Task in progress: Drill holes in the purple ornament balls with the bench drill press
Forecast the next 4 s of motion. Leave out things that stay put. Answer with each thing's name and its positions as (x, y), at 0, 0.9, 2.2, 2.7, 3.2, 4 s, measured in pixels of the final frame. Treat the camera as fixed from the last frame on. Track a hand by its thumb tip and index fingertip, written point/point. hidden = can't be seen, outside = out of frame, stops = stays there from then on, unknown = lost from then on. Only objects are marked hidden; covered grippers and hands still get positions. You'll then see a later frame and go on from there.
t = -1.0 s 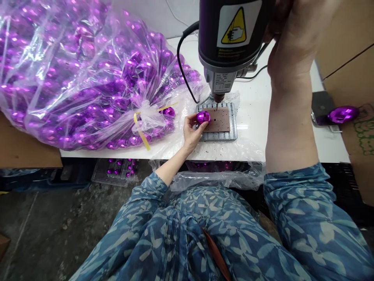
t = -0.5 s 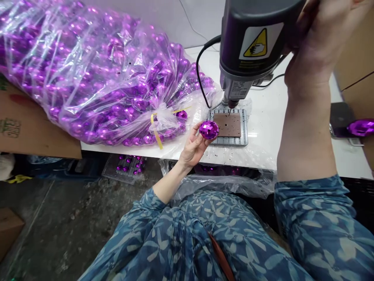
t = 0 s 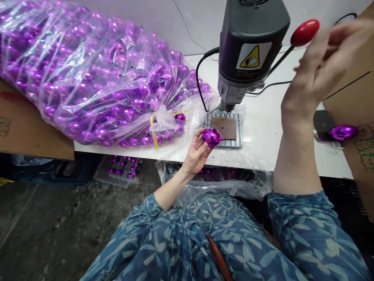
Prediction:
faceted purple ornament ball: (212, 137) (215, 143) (217, 120) (223, 124) stops
drill press lever with red knob: (304, 33) (304, 33) hidden hidden (301, 39) (287, 84)
left hand: (209, 143)/(205, 130) (214, 148)/(208, 136) (221, 122)/(216, 114) (225, 130)/(221, 117) (228, 129)/(224, 118) (228, 130)/(224, 120)

